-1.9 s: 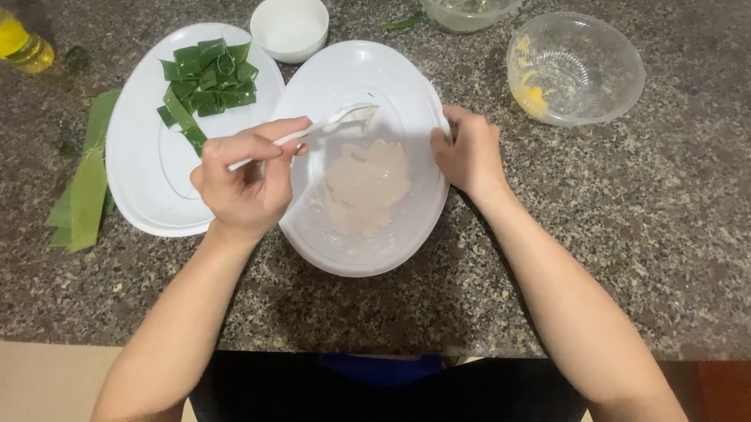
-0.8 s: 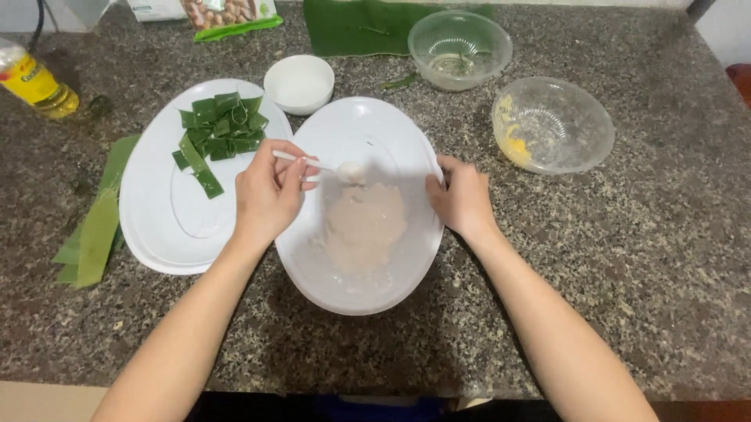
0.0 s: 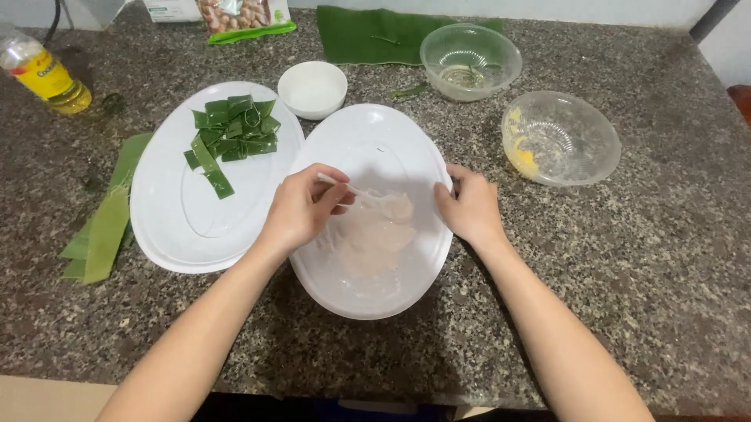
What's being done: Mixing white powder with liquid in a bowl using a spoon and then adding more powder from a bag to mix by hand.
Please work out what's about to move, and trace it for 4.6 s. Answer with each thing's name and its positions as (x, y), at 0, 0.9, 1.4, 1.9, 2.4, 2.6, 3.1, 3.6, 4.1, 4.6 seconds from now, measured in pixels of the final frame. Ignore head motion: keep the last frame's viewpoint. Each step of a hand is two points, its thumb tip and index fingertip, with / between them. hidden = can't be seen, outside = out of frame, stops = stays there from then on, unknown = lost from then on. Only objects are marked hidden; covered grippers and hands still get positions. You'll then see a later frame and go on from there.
white plastic spoon: (361, 193) (340, 179) (303, 162) (286, 162) (283, 161) (285, 160) (323, 192) (336, 204) (311, 169) (345, 183)
left hand: (344, 188)/(352, 182) (314, 170)/(320, 164) (263, 156)/(262, 148) (241, 165)/(235, 171) (237, 168)/(231, 178) (238, 171)/(230, 182) (304, 188)/(306, 171) (323, 199)/(322, 185) (292, 169)/(288, 158) (326, 179)/(325, 172)

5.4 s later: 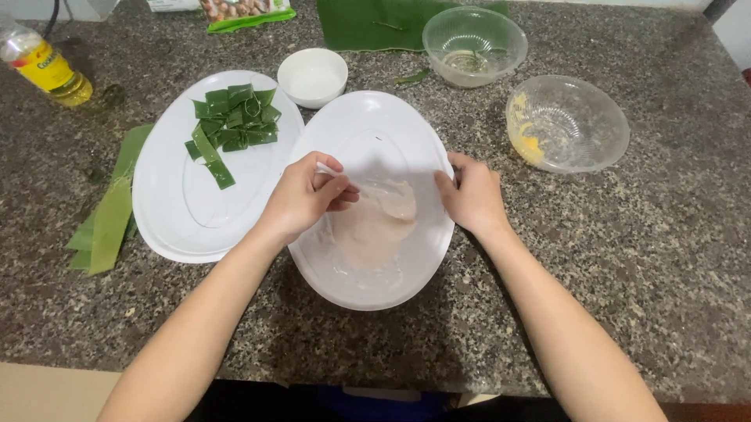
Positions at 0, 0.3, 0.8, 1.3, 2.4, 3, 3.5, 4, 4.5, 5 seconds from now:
white plastic spoon: (363, 191) (348, 182) (312, 148) (285, 143) (284, 150) (280, 146) (287, 149) (324, 169) (335, 168) (358, 177)
left hand: (344, 182)/(345, 173) (332, 171)/(331, 162) (281, 142)/(277, 134) (245, 144)/(227, 144) (241, 161)/(230, 162) (236, 163)/(229, 166) (252, 153)/(245, 157) (305, 171)/(307, 152) (313, 168)/(321, 159) (332, 178)/(344, 171)

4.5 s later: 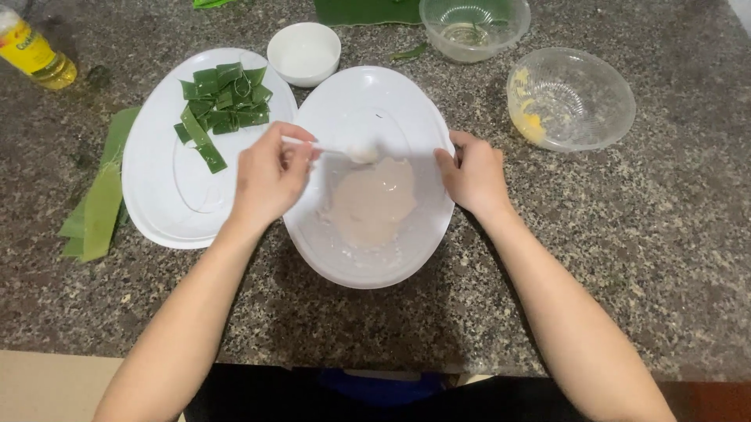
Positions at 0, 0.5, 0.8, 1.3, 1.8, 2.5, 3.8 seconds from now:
white plastic spoon: (329, 149) (352, 158) (343, 157) (330, 155) (361, 167) (326, 145) (337, 169)
left hand: (305, 149)/(313, 140) (325, 159)/(338, 152) (317, 152)/(328, 154) (311, 153)/(323, 152) (330, 163)/(344, 155) (298, 145)/(312, 133) (307, 168)/(326, 158)

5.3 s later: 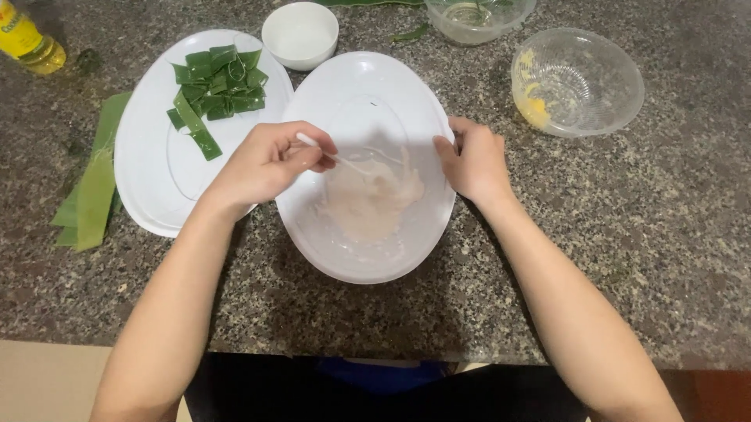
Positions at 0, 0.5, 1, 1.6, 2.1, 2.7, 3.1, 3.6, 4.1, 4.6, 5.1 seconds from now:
white plastic spoon: (344, 162) (388, 198) (389, 222) (379, 197) (327, 166) (317, 142) (341, 147) (361, 159) (347, 157) (317, 151) (302, 151)
left hand: (317, 153)/(335, 147) (381, 206)/(407, 213) (382, 267)/(385, 256) (360, 197)/(370, 205) (302, 152)/(321, 156) (287, 129)/(303, 127) (311, 133)/(325, 131) (335, 142)/(351, 140) (318, 141)/(332, 138) (291, 142)/(306, 144) (266, 149)/(283, 153)

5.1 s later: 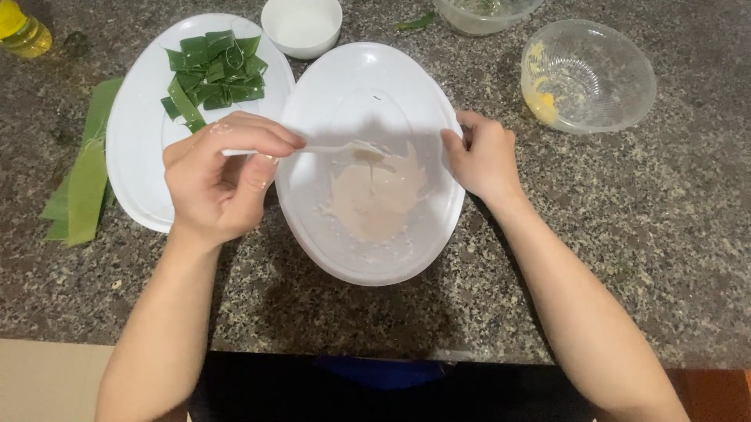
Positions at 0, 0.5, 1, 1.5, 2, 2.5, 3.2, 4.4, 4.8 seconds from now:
white plastic spoon: (311, 149) (292, 146) (278, 147) (306, 150) (303, 138) (321, 159) (343, 179) (340, 160) (313, 126)
left hand: (273, 147)/(290, 150) (252, 146)/(263, 142) (230, 153)/(238, 146) (269, 152)/(287, 148) (278, 115)/(290, 109) (301, 131)/(316, 128) (332, 153)/(343, 153) (326, 120)/(322, 122) (281, 97)/(283, 92)
right hand: (445, 132)/(448, 120) (445, 131)/(444, 141) (445, 130)/(445, 143) (448, 131)/(446, 143) (449, 133)/(448, 121) (455, 134)/(451, 123) (457, 134)/(453, 123) (454, 132)/(449, 118) (456, 132)/(452, 115)

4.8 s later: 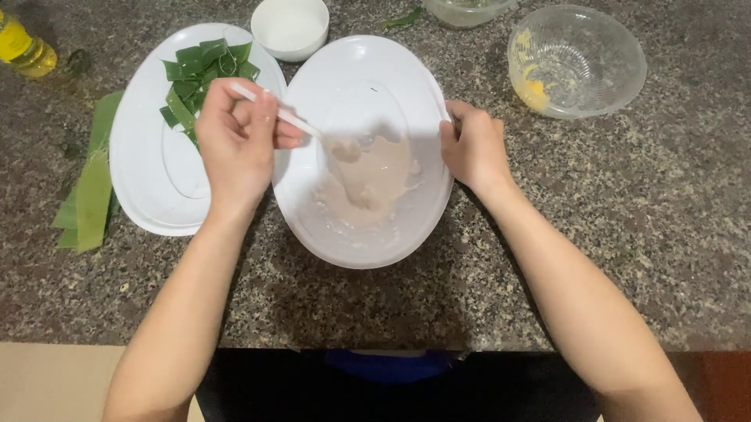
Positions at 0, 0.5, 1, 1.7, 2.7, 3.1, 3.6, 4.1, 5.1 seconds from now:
white plastic spoon: (297, 122) (316, 113) (346, 129) (350, 153) (355, 151) (352, 133) (351, 156) (352, 128) (358, 134)
left hand: (264, 95)/(266, 91) (286, 105)/(293, 93) (316, 118)/(325, 113) (320, 131)/(328, 134) (318, 140)/(322, 154) (324, 132)/(327, 143) (327, 147)/(333, 154) (338, 115)/(345, 110) (331, 118)/(333, 113)

